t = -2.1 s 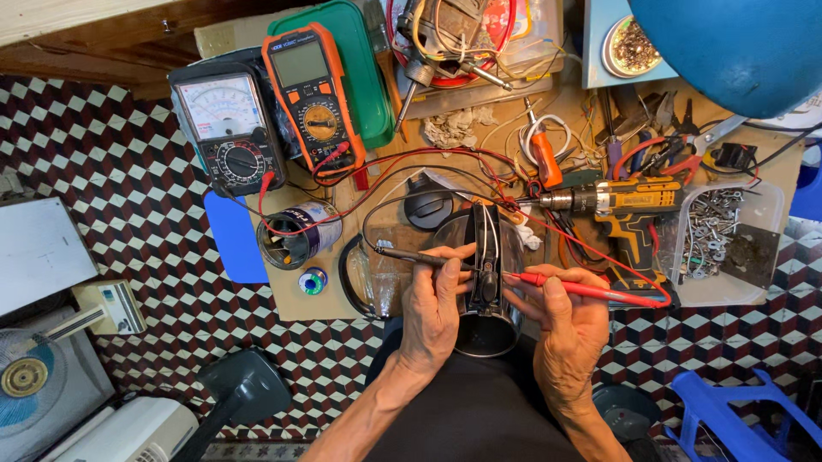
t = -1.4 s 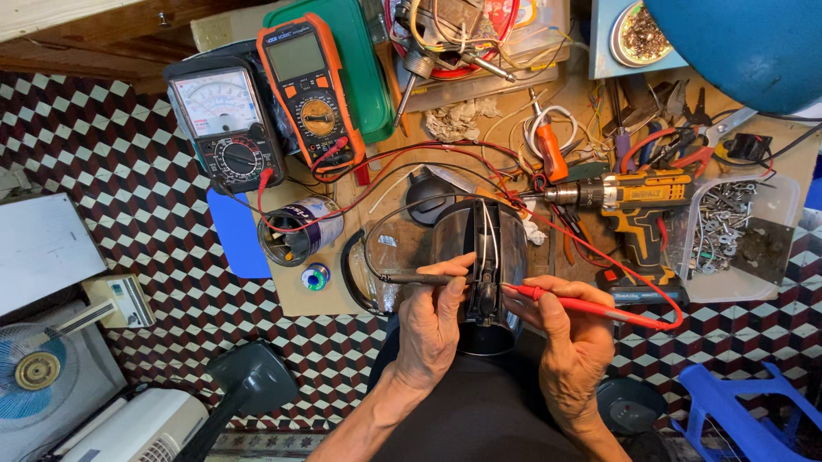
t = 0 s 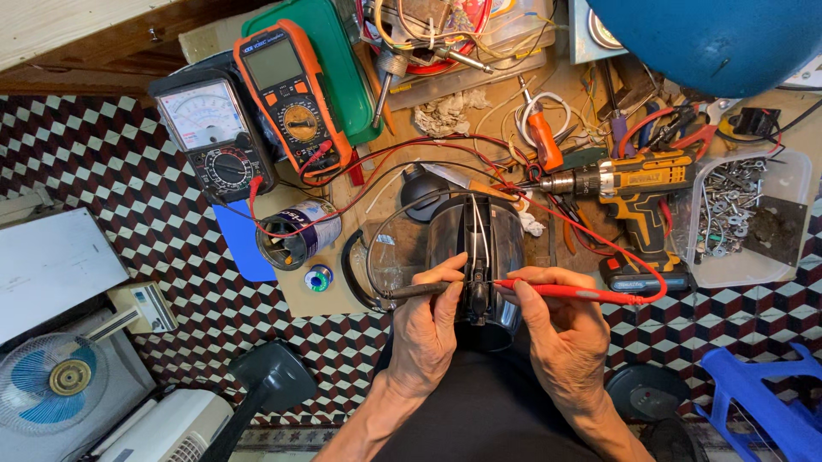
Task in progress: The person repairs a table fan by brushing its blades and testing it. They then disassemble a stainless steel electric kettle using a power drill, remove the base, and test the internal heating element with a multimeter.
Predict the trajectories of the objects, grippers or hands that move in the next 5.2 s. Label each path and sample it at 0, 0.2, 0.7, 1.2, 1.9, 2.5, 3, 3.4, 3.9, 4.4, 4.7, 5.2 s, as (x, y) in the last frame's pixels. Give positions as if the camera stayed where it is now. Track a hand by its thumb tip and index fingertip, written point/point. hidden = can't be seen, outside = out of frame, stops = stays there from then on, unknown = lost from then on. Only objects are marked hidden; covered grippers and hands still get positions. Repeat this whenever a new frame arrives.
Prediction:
stainless steel electric kettle: (475, 267) (475, 267) (475, 267) (475, 267) (475, 267) (475, 267) (475, 267) (472, 273) (469, 269) (436, 287) (387, 290) (387, 290)
black multimeter probe: (421, 290) (424, 294) (429, 304) (429, 302) (432, 248) (425, 235) (425, 234) (387, 214) (428, 191) (436, 182) (495, 203) (526, 215)
red multimeter probe: (570, 291) (571, 293) (574, 302) (573, 297) (558, 237) (559, 220) (563, 211) (570, 239) (582, 245) (556, 230) (564, 209) (534, 215)
left hand: (455, 285)/(456, 275) (458, 289)/(459, 278) (464, 297)/(466, 284) (466, 297)/(466, 282) (459, 250)/(458, 231) (455, 238)/(455, 222) (456, 235)/(456, 222) (417, 210)/(442, 208) (453, 209)/(467, 211) (448, 216)/(449, 204) (498, 229)/(481, 228) (480, 278)/(468, 254)
right hand: (522, 291)/(531, 273) (522, 294)/(531, 274) (521, 301)/(534, 281) (528, 298)/(539, 279) (533, 234)/(542, 224) (526, 221)/(537, 209) (528, 213)/(539, 199) (550, 226)/(534, 228) (575, 226)/(550, 214) (548, 220)/(535, 229) (572, 227)/(589, 181) (627, 180)/(625, 106)

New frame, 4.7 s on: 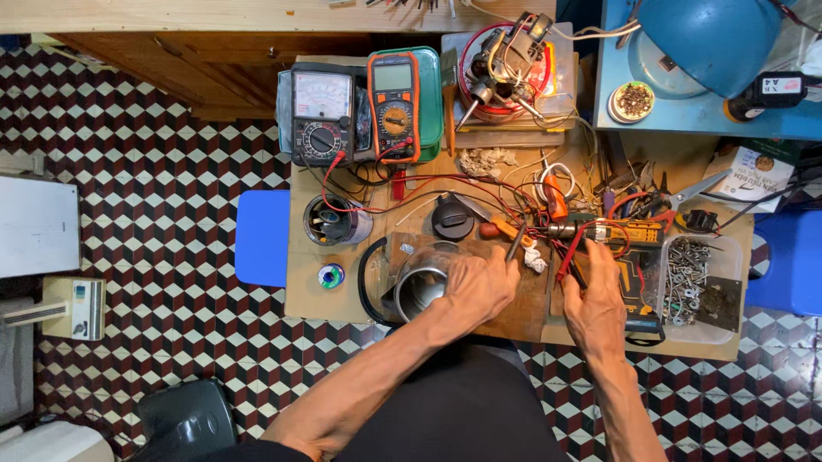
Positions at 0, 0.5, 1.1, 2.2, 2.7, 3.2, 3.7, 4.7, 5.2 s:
black multimeter probe: (516, 243) (553, 238) stops
red multimeter probe: (568, 257) (549, 253) stops
curved black kettle handle cover: (362, 278) (362, 278) (372, 272) (384, 346) (498, 293) (499, 263) (491, 275) (497, 274) (494, 289)
left hand: (512, 268)/(496, 267) (504, 287)/(495, 269) (375, 285)/(363, 282) (403, 352)/(405, 348) (499, 293)/(519, 296) (446, 319)/(440, 309) (468, 292)/(454, 275) (506, 307)/(479, 276) (488, 301)/(469, 269)
right hand: (570, 277)/(587, 243) (609, 257)/(611, 202) (568, 309)/(573, 292) (495, 281)/(487, 268) (502, 287)/(479, 273) (531, 287)/(526, 249) (516, 287)/(511, 256) (520, 246)/(521, 251) (516, 267)/(519, 244)

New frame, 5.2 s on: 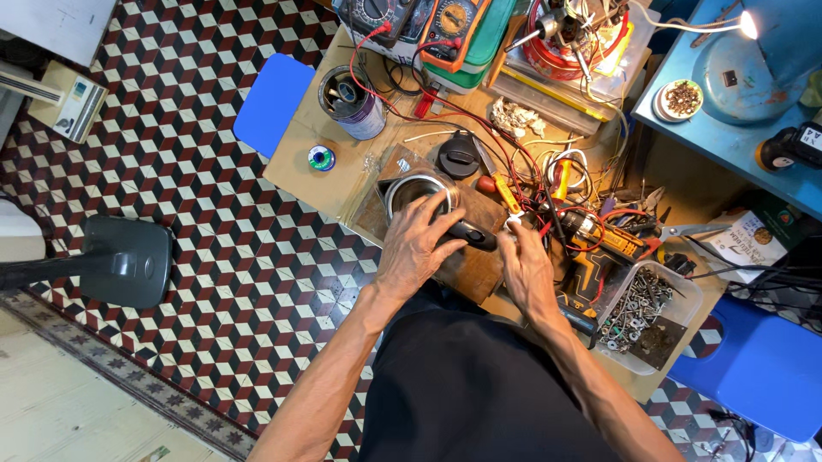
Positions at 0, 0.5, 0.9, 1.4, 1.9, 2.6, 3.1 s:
stainless steel electric kettle: (421, 201) (420, 202) (419, 203) (421, 202) (414, 200) (433, 191) (474, 175)
curved black kettle handle cover: (473, 235) (468, 232) (476, 236) (472, 241) (468, 240) (488, 220) (534, 218)
left hand: (461, 247)/(459, 208) (450, 250)/(441, 219) (448, 248)/(447, 225) (450, 253)/(453, 228) (459, 249)/(449, 225) (412, 194)/(387, 163) (481, 175)/(459, 136)
right hand: (500, 236)/(513, 221) (471, 253)/(479, 217) (479, 256)/(490, 223) (475, 260)/(482, 228) (472, 262)/(481, 225) (484, 242)/(491, 206) (531, 210)/(530, 200)

